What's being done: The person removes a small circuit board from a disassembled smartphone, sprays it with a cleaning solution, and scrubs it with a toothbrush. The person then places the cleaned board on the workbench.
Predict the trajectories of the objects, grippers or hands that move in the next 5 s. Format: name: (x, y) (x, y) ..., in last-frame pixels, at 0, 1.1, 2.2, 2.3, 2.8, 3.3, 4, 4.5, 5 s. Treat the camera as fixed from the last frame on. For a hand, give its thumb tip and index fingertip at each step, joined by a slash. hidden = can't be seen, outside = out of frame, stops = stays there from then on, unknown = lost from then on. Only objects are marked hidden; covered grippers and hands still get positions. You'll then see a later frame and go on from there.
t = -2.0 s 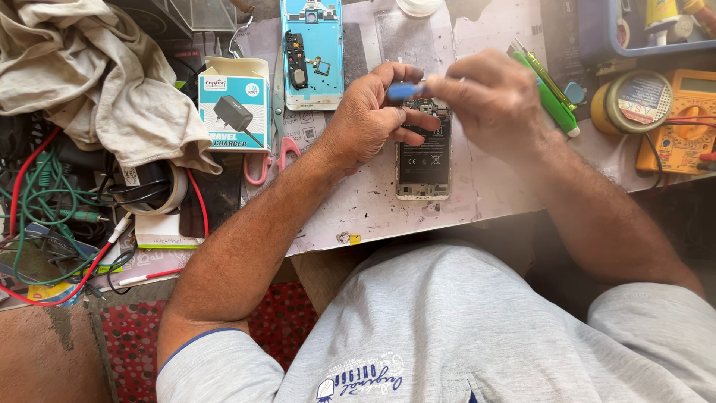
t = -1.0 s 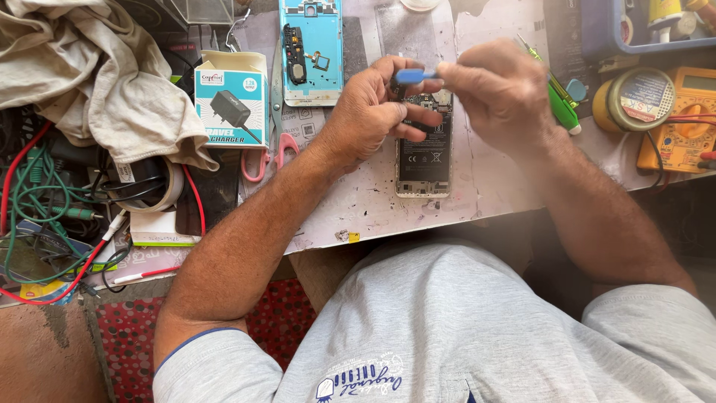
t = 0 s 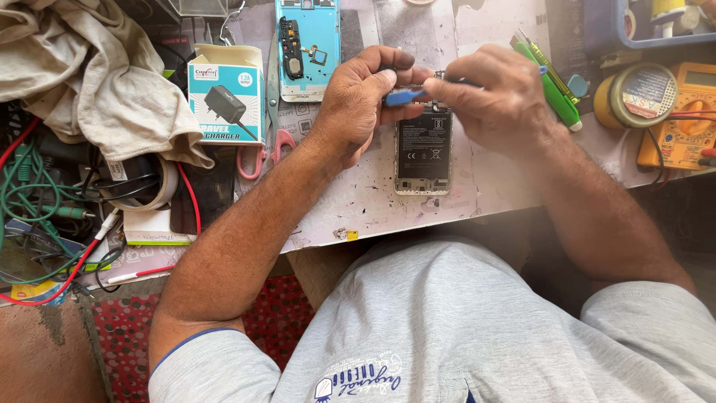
small black circuit board: (388, 92) (390, 97) (395, 92) (395, 91) (395, 96) (394, 100) (396, 106) stops
left hand: (387, 73)/(411, 60) (391, 76)/(417, 68) (398, 111)/(424, 78) (397, 113)/(424, 77) (398, 115)/(425, 78) (397, 118)/(428, 81) (401, 123)/(431, 89) stops
right hand: (437, 91)/(424, 87) (439, 86)/(431, 81) stops

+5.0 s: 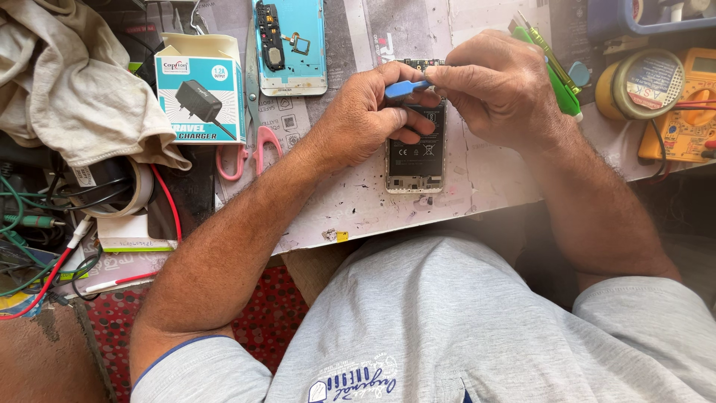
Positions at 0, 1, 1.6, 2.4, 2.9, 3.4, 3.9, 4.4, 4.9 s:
blue toothbrush: (411, 86) (410, 85) (419, 75) (425, 67) (438, 74) (416, 75) (412, 85) (423, 76) (440, 133)
small black circuit board: (393, 100) (395, 98) (398, 94) (398, 93) (391, 92) (395, 92) (394, 93) (394, 87) (408, 99)
left hand: (400, 116)/(429, 83) (405, 114)/(429, 85) (409, 116)/(429, 87) (405, 117)/(429, 84) (380, 83)/(415, 60) (396, 116)/(421, 62) (397, 114)/(422, 60) (396, 114)/(421, 60) (397, 115)/(430, 69)
right hand: (432, 86)/(432, 77) (439, 85)/(437, 74) (442, 77)/(446, 65) (445, 75)/(451, 62) (446, 80)/(446, 65) (443, 77)/(438, 62) (432, 83)/(435, 71) (448, 80)/(451, 72) (420, 104)/(423, 83)

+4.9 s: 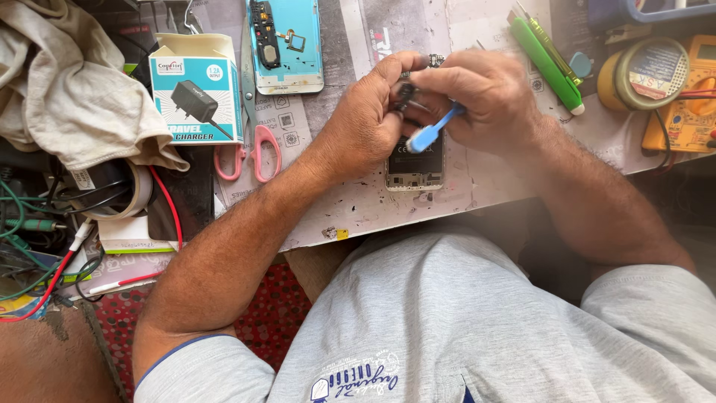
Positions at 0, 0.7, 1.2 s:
blue toothbrush: (436, 128) (454, 128) (446, 136)
small black circuit board: (404, 94) (410, 82) (412, 79)
left hand: (393, 110)/(425, 63) (426, 110)/(416, 53) (421, 96)/(412, 60)
right hand: (416, 99)/(418, 77) (417, 92)/(437, 81) (414, 97)/(436, 86)

